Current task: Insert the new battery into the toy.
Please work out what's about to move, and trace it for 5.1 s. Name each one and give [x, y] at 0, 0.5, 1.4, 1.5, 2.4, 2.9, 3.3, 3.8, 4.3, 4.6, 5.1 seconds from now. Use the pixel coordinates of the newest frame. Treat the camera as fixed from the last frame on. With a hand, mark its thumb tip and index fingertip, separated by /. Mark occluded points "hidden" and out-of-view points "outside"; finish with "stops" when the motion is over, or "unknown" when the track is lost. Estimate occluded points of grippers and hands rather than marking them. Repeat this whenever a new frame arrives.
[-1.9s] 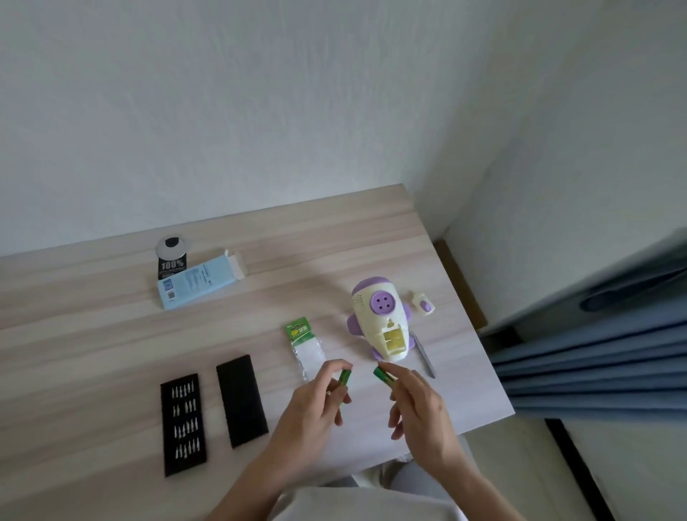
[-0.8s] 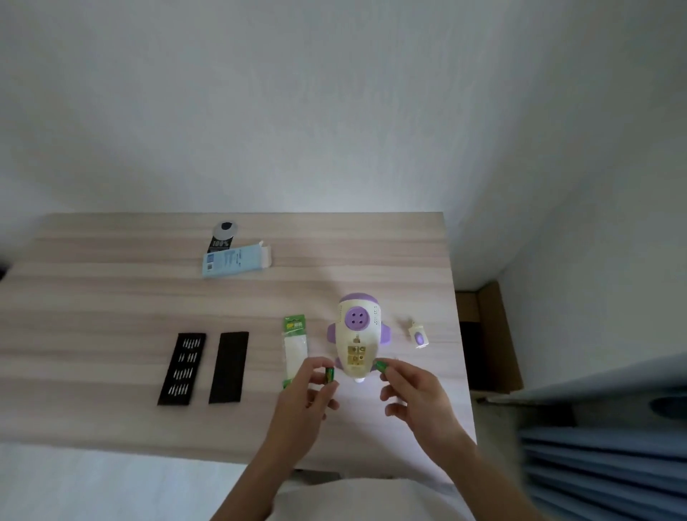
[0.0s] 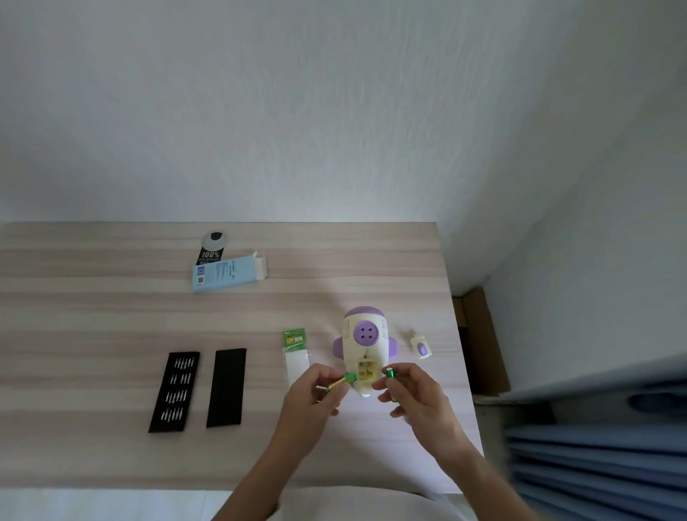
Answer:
green AA battery: [341, 381] [355, 360] [364, 368] stops
green AA battery: [390, 374] [391, 365] [375, 367] stops
green AA battery: hidden hidden hidden hidden hidden hidden hidden [295, 401] [291, 396] [291, 390] [271, 392]
left hand: [342, 389]/[342, 385] [357, 368]/[359, 359] [362, 372]/[364, 365] [362, 372]/[364, 364] [354, 384]/[366, 372] [345, 386]/[361, 369] [350, 405]/[355, 375] [275, 412]/[280, 410] [292, 405]/[293, 396] [281, 403]/[282, 395] [264, 400]/[267, 394]
right hand: [391, 384]/[385, 375] [387, 376]/[390, 367] [376, 375]/[377, 367] [374, 374]/[375, 368] [385, 399]/[372, 374] [387, 405]/[374, 373] [386, 403]/[379, 375] [327, 427]/[326, 431] [302, 429]/[299, 417] [292, 418]/[298, 413] [289, 422]/[295, 410]

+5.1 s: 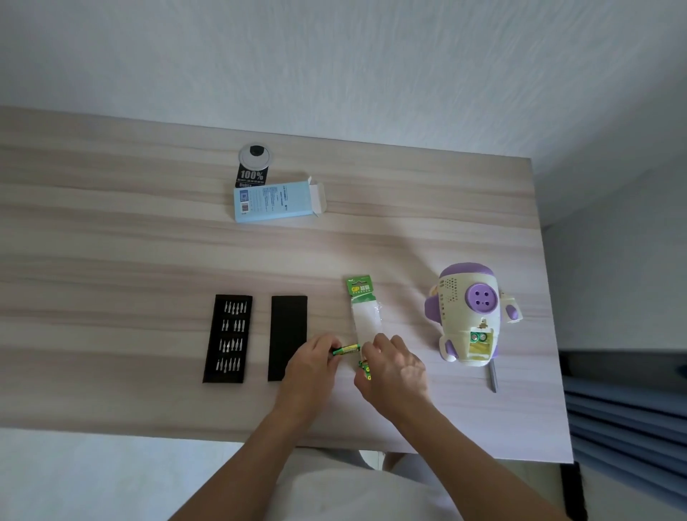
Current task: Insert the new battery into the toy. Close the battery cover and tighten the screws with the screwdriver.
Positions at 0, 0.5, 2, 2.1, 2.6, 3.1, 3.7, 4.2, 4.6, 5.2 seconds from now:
green AA battery: [345, 349] [331, 348] [486, 349] [489, 347] [487, 352] [481, 349] [476, 345] [478, 346] stops
green AA battery: [365, 365] [358, 345] [513, 355] [511, 352] [499, 353] [484, 348] [479, 345] [481, 346] [480, 347] [490, 349]
left hand: [337, 357]/[340, 351] [324, 353]/[328, 349] [485, 360]/[496, 349] [487, 359]/[496, 348] [484, 359]/[487, 351] [475, 358]/[478, 348] [449, 374]/[480, 353] [446, 380]/[478, 349] [444, 372]/[475, 345] [491, 364]/[477, 284]
right hand: [363, 381]/[373, 371] [358, 364]/[368, 359] [525, 370]/[533, 360] [524, 366]/[532, 359] [507, 363]/[509, 355] [499, 370]/[492, 356] [498, 389]/[485, 356] [495, 384]/[489, 348] [491, 384]/[486, 346] [538, 321]/[536, 314]

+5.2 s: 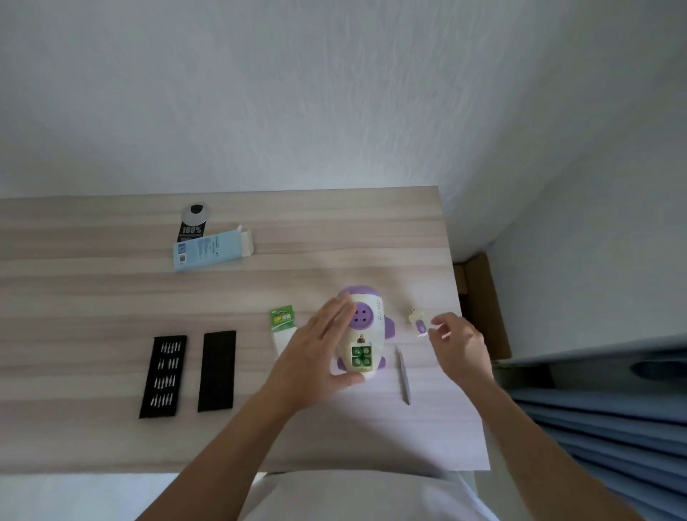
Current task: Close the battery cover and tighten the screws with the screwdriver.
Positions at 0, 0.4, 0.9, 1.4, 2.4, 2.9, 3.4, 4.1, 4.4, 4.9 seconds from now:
white and purple battery cover: [419, 323] [420, 326] [428, 331] [378, 351] [364, 361] stops
left hand: [364, 374]/[349, 304] [365, 373]/[351, 300] [368, 373]/[350, 300] [371, 378]/[348, 301] [369, 379]/[347, 301] [369, 378]/[347, 301] [368, 380]/[348, 301] [368, 370]/[348, 301] [366, 348]/[350, 301] [356, 350]/[348, 303]
right hand: [433, 332]/[433, 326] [411, 323]/[423, 314] [423, 324]/[428, 328] [384, 344]/[377, 334] [368, 350]/[360, 344] [367, 350]/[363, 339] [370, 349]/[364, 344] [363, 348]/[365, 341] [365, 346]/[366, 341] [363, 347]/[372, 333]

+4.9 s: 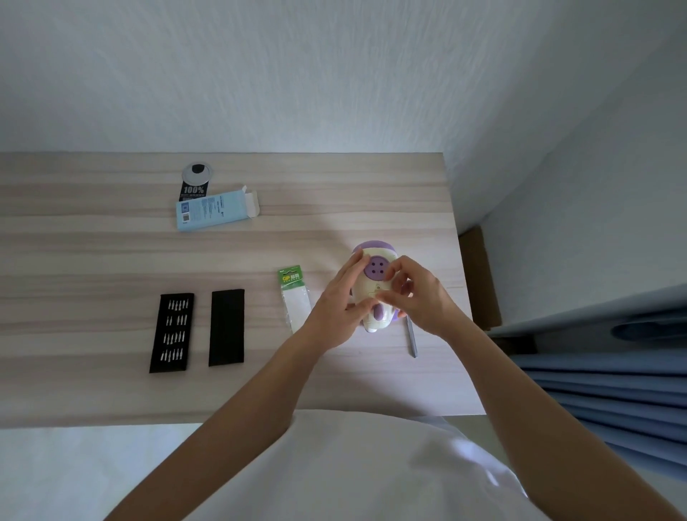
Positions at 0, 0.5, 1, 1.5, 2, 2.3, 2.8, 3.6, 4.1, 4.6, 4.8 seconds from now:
left hand: [371, 300]/[363, 256] [377, 300]/[363, 266] [381, 299]/[369, 269] [384, 301]/[360, 268] [386, 303]/[365, 271] [384, 299]/[364, 270] [381, 306]/[371, 274] [385, 292]/[362, 266] stops
right hand: [379, 296]/[388, 283] [379, 298]/[403, 273] [381, 296]/[385, 274] [384, 295]/[386, 278] [385, 295]/[382, 290] [384, 289]/[384, 281] [384, 303]/[394, 278] [383, 287]/[393, 267] [386, 282]/[391, 264] [389, 285]/[396, 264] [402, 285]/[405, 267]

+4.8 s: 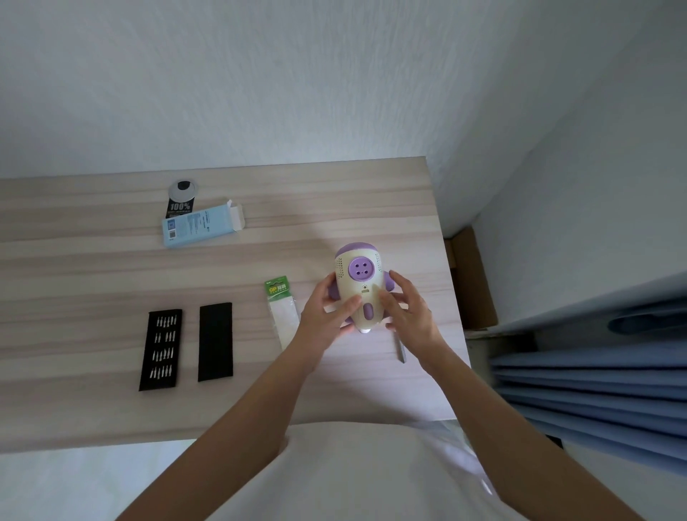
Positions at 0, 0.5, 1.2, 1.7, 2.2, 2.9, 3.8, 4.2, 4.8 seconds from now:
silver screwdriver: [400, 346] [400, 346] [400, 346] [384, 325] [412, 322] [408, 310] [401, 292] [404, 301] [405, 308]
tiny metal screw: hidden [318, 336] [323, 340] [325, 332] [318, 318] [332, 293] [364, 299] [364, 306] [380, 309]
left hand: [361, 297]/[346, 276] [294, 325]/[294, 322] [322, 346]/[319, 342] [321, 336]/[316, 337] [312, 322]/[316, 321] [322, 301]/[328, 296] [358, 303]/[355, 291] [364, 312]/[360, 305] [376, 317]/[377, 310]
right hand: [383, 291]/[387, 273] [415, 326]/[415, 325] [388, 334]/[405, 341] [393, 329]/[406, 338] [419, 330]/[419, 339] [412, 318]/[409, 327] [366, 296]/[366, 313] [369, 308]/[373, 324] [375, 315]/[390, 328]

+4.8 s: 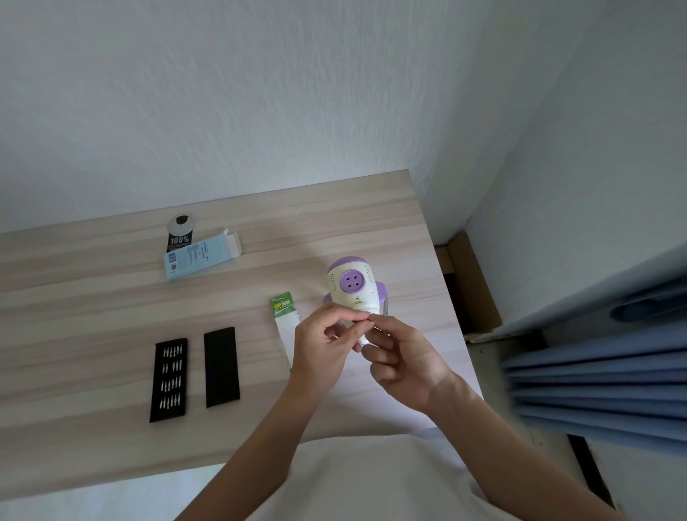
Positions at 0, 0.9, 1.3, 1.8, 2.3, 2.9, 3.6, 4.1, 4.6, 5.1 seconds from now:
silver screwdriver: [385, 312] [395, 323] [412, 309] [402, 279] [398, 282] stops
tiny metal screw: [370, 317] [353, 313] [355, 302] stops
left hand: [369, 325]/[368, 318] [348, 318]/[350, 320] [349, 307]/[351, 307] [347, 304]/[348, 297] [351, 301]/[351, 290] [352, 303]/[354, 290] [351, 303]/[353, 296] [349, 300]/[349, 296] [357, 297]/[345, 295] [346, 302]/[343, 295]
right hand: [366, 323]/[382, 335] [369, 334]/[368, 332] [397, 317]/[388, 317] [387, 290]/[383, 290] [381, 292]/[379, 293] stops

